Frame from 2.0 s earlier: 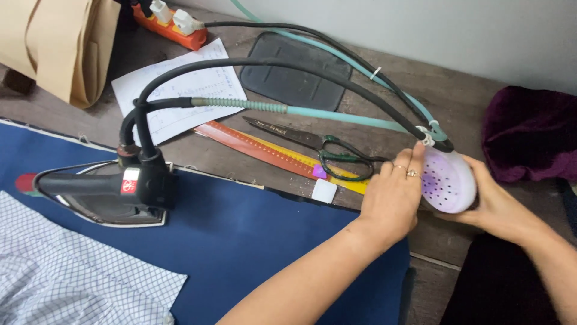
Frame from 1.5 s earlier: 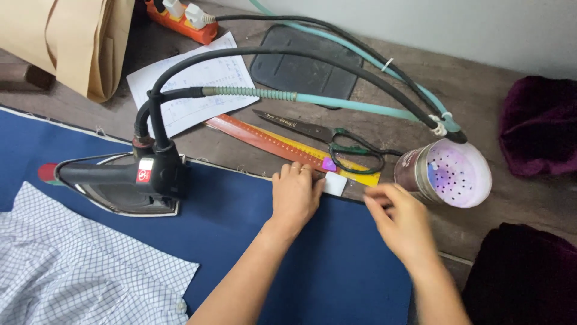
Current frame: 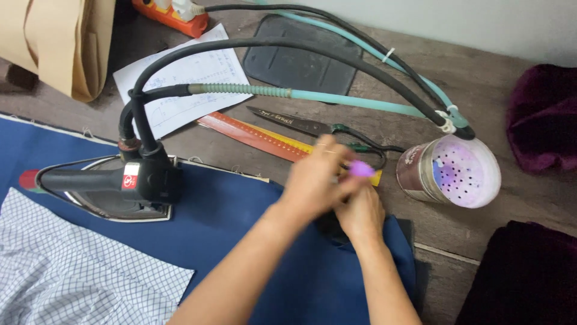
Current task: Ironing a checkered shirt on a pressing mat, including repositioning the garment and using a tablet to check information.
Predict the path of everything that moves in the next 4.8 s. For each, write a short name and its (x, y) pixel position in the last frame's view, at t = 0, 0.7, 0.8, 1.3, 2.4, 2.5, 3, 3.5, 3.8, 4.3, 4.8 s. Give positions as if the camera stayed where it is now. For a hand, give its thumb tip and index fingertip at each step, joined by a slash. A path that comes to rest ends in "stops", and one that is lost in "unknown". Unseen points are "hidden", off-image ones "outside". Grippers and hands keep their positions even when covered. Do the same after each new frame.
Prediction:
tin can with perforated lid: (449, 171) (449, 171) (449, 171) (449, 171) (449, 171) (449, 171) (449, 171) (449, 171) (449, 171) (449, 171) (437, 168)
purple tailor's chalk: (362, 169) (443, 180) stops
white tailor's chalk: hidden (346, 191) (409, 213) (464, 174) (462, 183) (462, 183) (462, 183) (462, 183) (462, 183) (462, 183) hidden
razor blade: hidden hidden hidden hidden (323, 204) (323, 205) (329, 199) (332, 200) (331, 200) (332, 195) (452, 165)
blue pressing mat: (221, 239) (219, 236) (219, 236) (211, 239) (210, 254) (209, 253) (213, 253) (215, 252) (215, 252) (211, 246) (212, 237)
left hand: (361, 183)/(352, 163) (420, 159)/(423, 140) (424, 148)/(419, 142) (318, 180)/(308, 184) (305, 238)/(295, 235) (305, 240)/(296, 235) (307, 237)/(298, 233) (309, 236)/(298, 231) (308, 235)/(298, 230) (304, 232)/(295, 229) (310, 229)/(302, 228)
right hand: (333, 196)/(340, 183) (359, 209)/(372, 194) (413, 222)/(433, 218) (462, 171)/(488, 171) (332, 212)/(331, 201) (332, 211)/(332, 202) (335, 201)/(339, 196) (329, 206)/(338, 197) (330, 206)/(335, 192) (336, 207)/(338, 197) (408, 182)/(484, 125)

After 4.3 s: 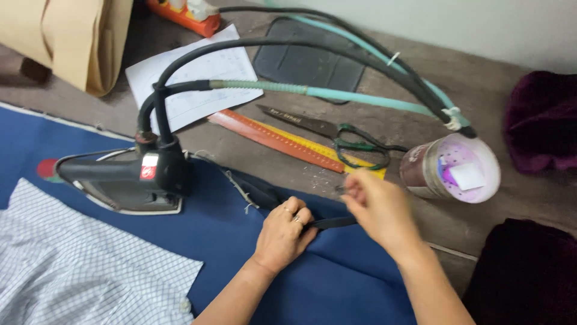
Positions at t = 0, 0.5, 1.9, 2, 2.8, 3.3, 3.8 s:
tin can with perforated lid: (449, 169) (445, 164) (525, 189) (506, 194) (471, 192) stops
razor blade: (343, 189) (459, 160) hidden hidden hidden hidden hidden
steam iron: (124, 179) (124, 179) (124, 179) (124, 179) (124, 179) (124, 179) (108, 175)
blue pressing mat: (216, 242) (217, 233) (187, 227) (144, 185) stops
left hand: (315, 224)/(307, 221) (321, 221)/(313, 220) (373, 247)/(364, 207) (376, 290)/(376, 258) outside outside outside
right hand: (347, 200)/(349, 190) (417, 176)/(490, 123) (521, 185)/(543, 180) (488, 209)/(492, 195) outside (117, 301)/(127, 281) (24, 192)/(55, 187)

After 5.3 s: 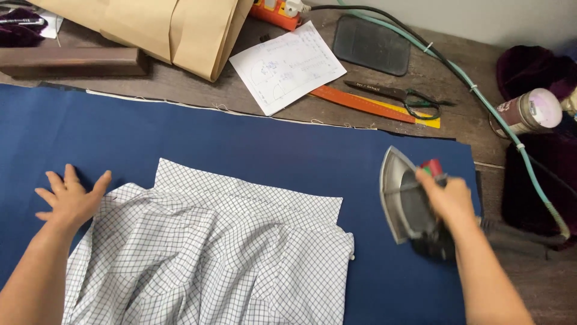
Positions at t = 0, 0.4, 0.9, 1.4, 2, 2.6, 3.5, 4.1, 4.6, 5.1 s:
steam iron: (419, 203) (426, 196) (428, 272) (372, 183) (381, 186) (327, 199) (245, 189) (350, 198) (239, 194) (203, 193)
white checkered shirt: (216, 257) (216, 257) (216, 257) (216, 257) (216, 257) (216, 257) (226, 268) (220, 273) (226, 266) (225, 273)
left hand: (109, 171)/(66, 168) (105, 172)/(70, 167) (109, 175)/(69, 170) (109, 175)/(73, 171) (105, 181)/(69, 174) (118, 228)/(104, 230) (116, 236)/(102, 247) (106, 243)/(101, 248) (112, 242)/(101, 253) (115, 241)/(102, 250)
right hand: (417, 171)/(430, 194) (427, 163)/(440, 200) (426, 256)/(445, 284) (359, 165)/(383, 187) (365, 165)/(392, 188) (310, 199)/(327, 198) (211, 190)/(247, 189) (333, 195)/(355, 199) (203, 196)/(243, 193) (169, 191)/(207, 188)

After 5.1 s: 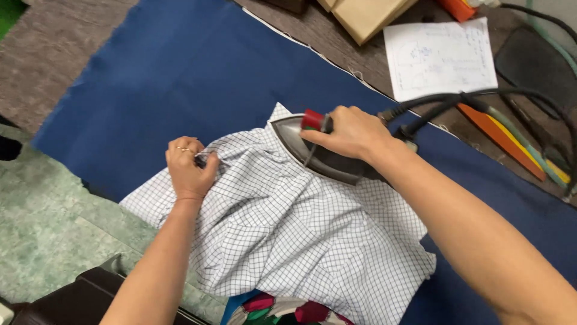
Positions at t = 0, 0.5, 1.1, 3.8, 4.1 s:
steam iron: (326, 146) (426, 205) (497, 204) stops
white checkered shirt: (288, 226) (283, 219) (288, 222) outside outside
left hand: (215, 155)/(202, 158) (212, 153)/(202, 157) (213, 152)/(207, 150) (215, 272)/(220, 255) (157, 301)/(177, 287)
right hand: (301, 131)/(337, 144) (424, 200)/(447, 207) (515, 169)/(536, 195) outside outside

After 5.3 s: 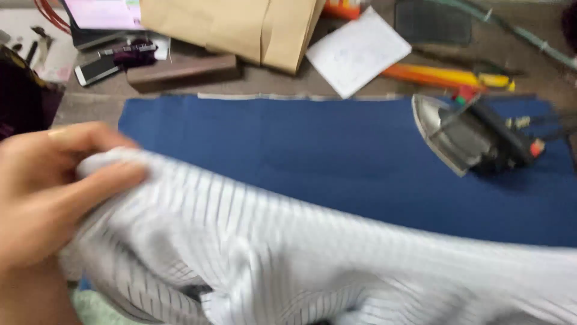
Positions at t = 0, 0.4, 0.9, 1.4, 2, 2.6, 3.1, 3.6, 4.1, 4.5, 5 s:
steam iron: (471, 135) (471, 135) (471, 135) (471, 135) (471, 135) (471, 138) (422, 144) (396, 162) (355, 161) (310, 149) (300, 148)
white checkered shirt: (298, 257) (315, 229) (321, 221) (325, 228) (324, 225) (315, 223) (318, 220) (308, 220) (313, 218) (312, 217) (299, 222)
left hand: (159, 175)/(152, 175) (238, 161)/(230, 163) (246, 157)/(239, 163) (258, 151)/(249, 153) (260, 155)/(252, 155) (259, 154)/(250, 159) (258, 152)/(249, 156) (258, 150)/(247, 155) (258, 151)/(248, 155) (256, 152)/(247, 153) (228, 183)/(222, 190)
right hand: (484, 213)/(485, 199) (392, 171)/(397, 170) (420, 184)/(418, 188) (411, 181)/(419, 194) (413, 182)/(422, 187) (466, 116)/(465, 128) (422, 138)/(432, 142) (395, 170)/(416, 166) (346, 165)/(367, 164) (294, 150)/(321, 147) (278, 147)/(305, 145)

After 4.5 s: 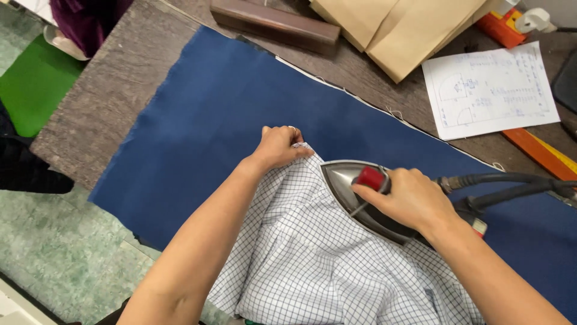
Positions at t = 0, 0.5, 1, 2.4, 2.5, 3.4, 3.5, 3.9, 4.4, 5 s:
steam iron: (377, 199) (365, 194) (354, 190) (447, 256) (433, 248) (445, 261) (486, 276) outside outside outside
white checkered shirt: (334, 257) (317, 251) (318, 253) (322, 258) (325, 259) (319, 260) (320, 262) (324, 260) (323, 261) (326, 273)
left hand: (310, 153)/(300, 149) (265, 171)/(255, 174) (267, 156)/(260, 165) (267, 158)/(260, 169) (267, 157)/(259, 169) (269, 167)/(262, 167) (269, 165)/(260, 172) (266, 165)/(258, 176) (265, 165)/(257, 166) (297, 214)/(295, 214)
right hand: (357, 189)/(392, 206) (341, 177)/(374, 194) (330, 170)/(361, 185) (427, 254)/(468, 266) (410, 243)/(450, 257) (423, 248)/(453, 259) (469, 256)/(482, 268) outside outside (302, 203)/(307, 204)

